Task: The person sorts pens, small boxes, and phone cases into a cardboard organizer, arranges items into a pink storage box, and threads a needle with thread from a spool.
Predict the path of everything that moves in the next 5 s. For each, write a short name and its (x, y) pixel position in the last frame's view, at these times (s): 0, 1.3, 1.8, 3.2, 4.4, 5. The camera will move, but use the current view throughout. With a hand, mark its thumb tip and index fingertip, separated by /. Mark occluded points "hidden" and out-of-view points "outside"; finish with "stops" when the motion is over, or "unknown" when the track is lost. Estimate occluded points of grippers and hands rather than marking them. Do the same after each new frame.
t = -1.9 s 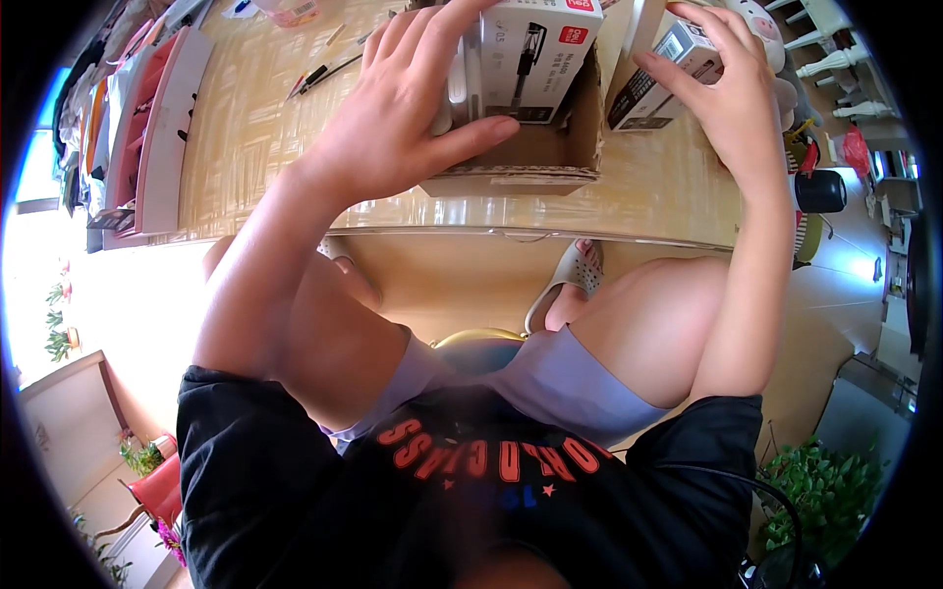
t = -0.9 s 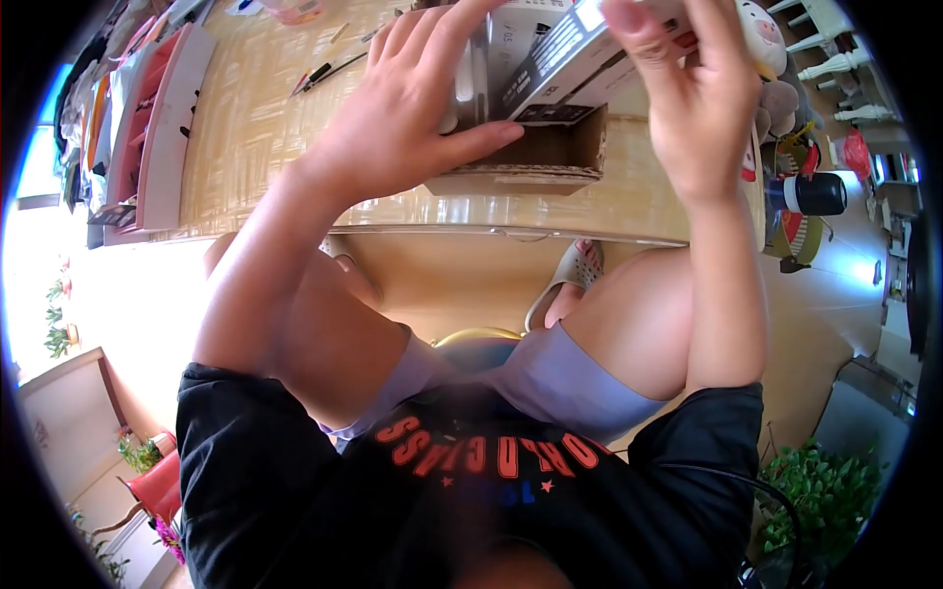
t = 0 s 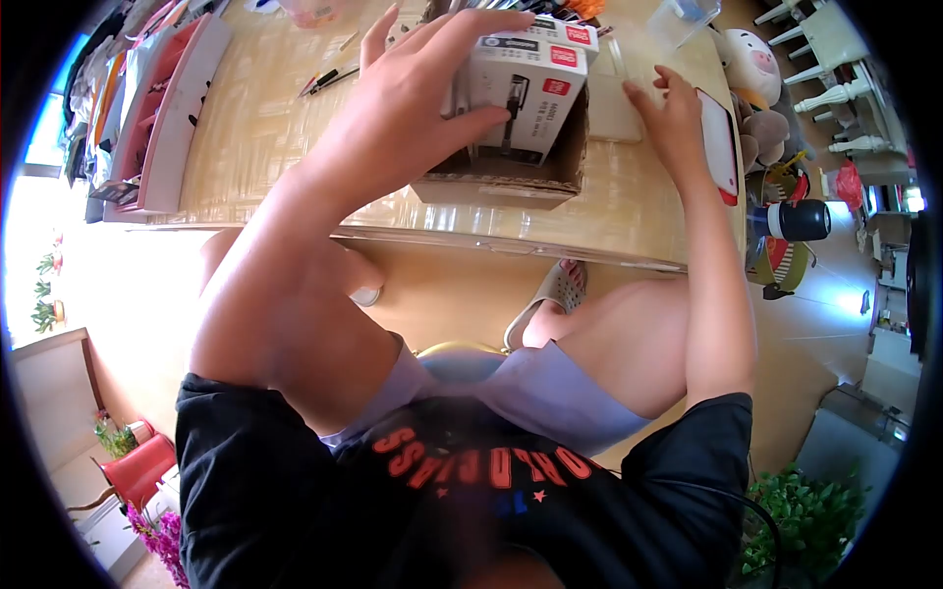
white and gray gel pen box: (525, 94) (520, 100) (520, 102) (528, 36) stops
cream phone case: (614, 97) (644, 79) (628, 85) (521, 112) stops
left hand: (506, 114)/(533, 26) (510, 88)/(494, 17) (517, 83)/(498, 21) (529, 62)/(532, 34) (482, 78)/(520, 31) (487, 112)/(537, 10)
right hand: (624, 85)/(657, 67) (673, 85)/(655, 28) (688, 52)/(720, 14) (574, 89)/(586, 41) (568, 92)/(598, 19) (554, 125)/(586, 34)

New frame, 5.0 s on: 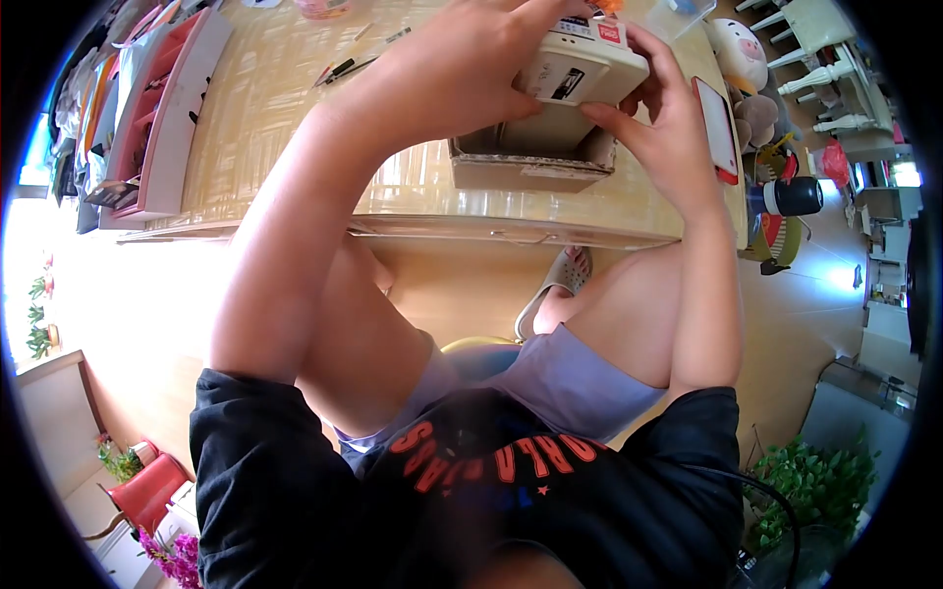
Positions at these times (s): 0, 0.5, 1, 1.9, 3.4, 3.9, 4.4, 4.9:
cream phone case: (567, 96) (580, 94) (572, 96) (621, 62) stops
red phone case: (716, 130) (716, 130) (716, 119) (575, 132) (621, 96) (618, 165) (614, 170) (604, 154)
black phone case: hidden hidden hidden (602, 107) (684, 161) (704, 199) (757, 200) (755, 188)
left hand: (539, 95)/(586, 6) (551, 99)/(597, 3) (547, 75)/outside (520, 64)/(497, 47) (551, 44)/(532, 48) (582, 93)/outside (562, 100)/(654, 34) (583, 96)/(636, 51)
right hand: (588, 111)/(615, 28) (700, 76)/(696, 29) (700, 138)/(743, 124) (604, 147)/(595, 98) (753, 64)/(779, 34) (689, 72)/(726, 21) (769, 82)/(782, 66) (807, 91)/(822, 76)

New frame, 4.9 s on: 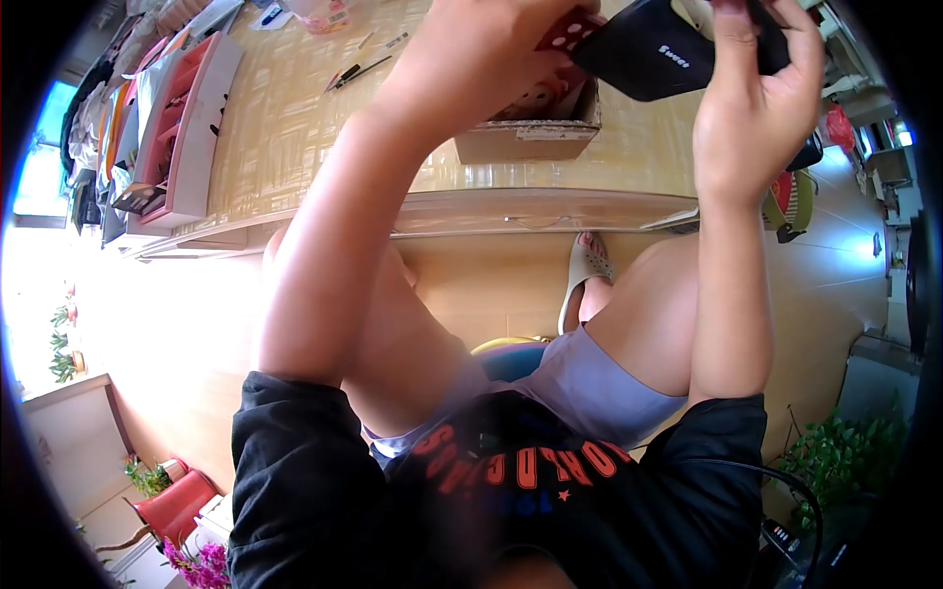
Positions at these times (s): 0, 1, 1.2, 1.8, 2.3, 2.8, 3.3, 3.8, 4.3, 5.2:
red phone case: (553, 66) (552, 28) (546, 31) (671, 57) stops
black phone case: (670, 47) (546, 62) (542, 72) (558, 77) (667, 71) stops
cardboard organizer box: (530, 118) (530, 118) (530, 118) (530, 118) (530, 118) (553, 67) (632, 63) (636, 71) (616, 60) (616, 60)
bunch of black and clear pens: (359, 69) (359, 69) (359, 69) (359, 69) (359, 69) (359, 69) (359, 69) (359, 69) (359, 69) (443, 84)
left hand: (553, 54)/(586, 6) (571, 66)/outside (532, 95)/outside (524, 89)/(512, 9) (402, 28)/(409, 20) (498, 46)/(495, 57) (599, 53)/(570, 45) (598, 55)/(581, 58) (470, 36)/(446, 25) (417, 109)/(415, 101)
right hand: outside (553, 43)/outside (529, 69)/outside (569, 62)/outside (647, 46)/(604, 39) (614, 60)/(581, 52) (685, 82)/(667, 74) (702, 78)/(686, 68) (569, 54)/(549, 42) (469, 120)/(449, 81)

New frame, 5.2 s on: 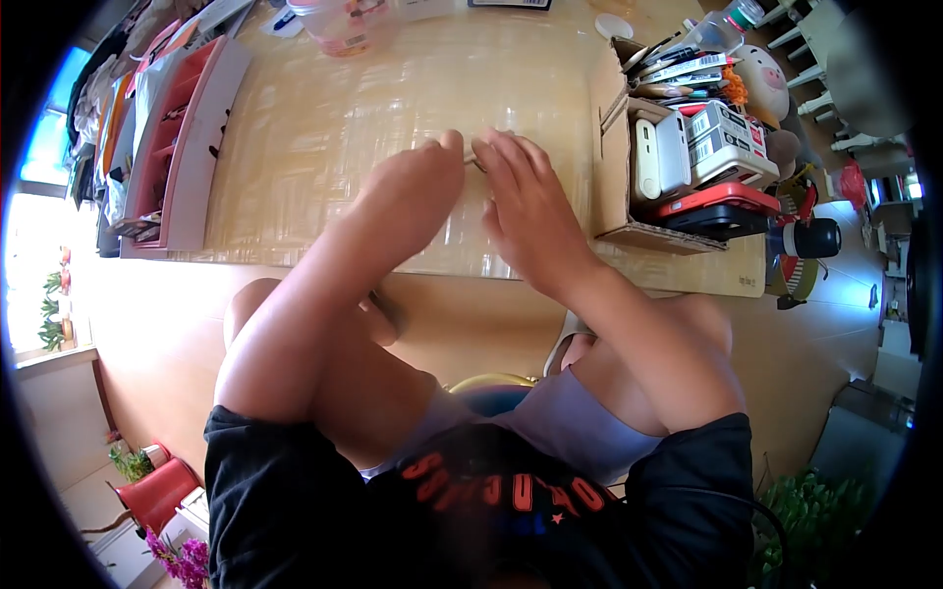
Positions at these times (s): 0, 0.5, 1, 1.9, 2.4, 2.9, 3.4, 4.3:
bunch of black and clear pens: (470, 158) (501, 140) (787, 83) (695, 70) (658, 52) hidden hidden hidden
clear tub with pink lid: (345, 22) (345, 22) (345, 22) (345, 22) (345, 22) outside (548, 3) (617, 6)
left hand: (436, 178)/(435, 167) (498, 135)/(488, 98) (571, 224)/(586, 168) (565, 244)/(589, 209) (471, 125)/(458, 65) (365, 36)/outside (556, 44)/outside (421, 149)/(422, 100)
right hand: (494, 202)/(477, 157) (502, 170)/(508, 155) (798, 58)/(763, 50) (724, 42)/(722, 41) (691, 37)/(695, 60) (628, 144)/(632, 177) (685, 173)/(697, 214) (455, 238)/(449, 185)

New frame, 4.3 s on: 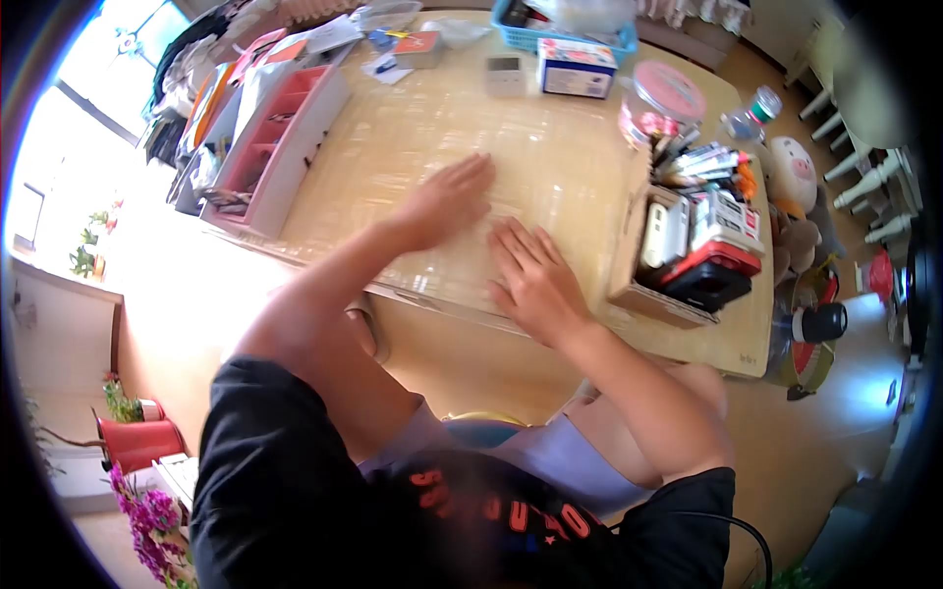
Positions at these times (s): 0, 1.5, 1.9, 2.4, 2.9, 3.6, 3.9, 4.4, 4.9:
pink divided storage box: (280, 147) (332, 163) (367, 185) (406, 197) (403, 189) stops
metal tin with orange lid: (417, 49) (417, 49) (417, 49) (417, 49) (417, 49) (415, 53) (441, 58) (429, 57) (429, 57)
small yellow utility knife: (398, 34) (398, 34) (398, 34) (398, 34) (398, 34) (397, 35) (434, 34) hidden hidden
silver nail clipper with pink lever: hidden hidden hidden hidden hidden hidden (414, 41) (413, 42) (419, 21)
left hand: (483, 207)/(490, 167) (335, 224)/(344, 194) (343, 291)/(348, 261) (321, 127)/(331, 122) (374, 72)/(374, 63) (385, 80)/(382, 69) (376, 71)/(377, 72) (346, 65)/(342, 61) (356, 64)/(352, 62)
right hand: (496, 282)/(499, 239) (443, 220)/(470, 193) (426, 185)/(442, 143) (433, 187)/(457, 137) (378, 133)/(379, 113) (404, 57)/(402, 31) (436, 43)/(442, 33) (413, 48)/(412, 42) (418, 23)/(421, 16)

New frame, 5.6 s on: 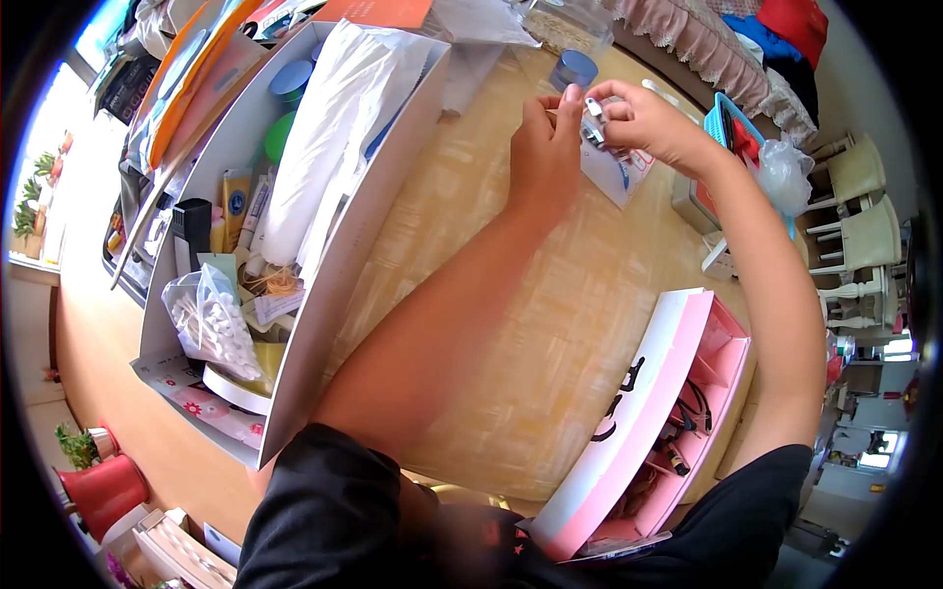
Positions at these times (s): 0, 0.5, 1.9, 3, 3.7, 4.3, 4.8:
silver nail clipper with pink lever: (592, 124) (596, 164) hidden hidden (631, 284) stops
thin needle-like metal pick: hidden hidden (550, 80) (654, 99) (629, 135) (627, 96) (573, 137)
sheet of red-bordered labels: (634, 162) (634, 162) (634, 162) (589, 159) (604, 187) stops
white card with blue mark: (610, 175) (610, 175) hidden (627, 191) (635, 204) (642, 215) (642, 215)
left hand: (573, 97)/(570, 115) (597, 122)/(597, 116) (627, 142)/(618, 137) (667, 264)/(666, 245) (689, 246)/(687, 228) (581, 126)/(593, 123) (562, 114)/(583, 119)
right hand: (599, 134)/(585, 112) (533, 50)/(530, 60) (556, 89)/(553, 108) (677, 66)/(565, 66) (662, 77)/(550, 117) (622, 89)/(623, 124) (587, 151)/(597, 149)

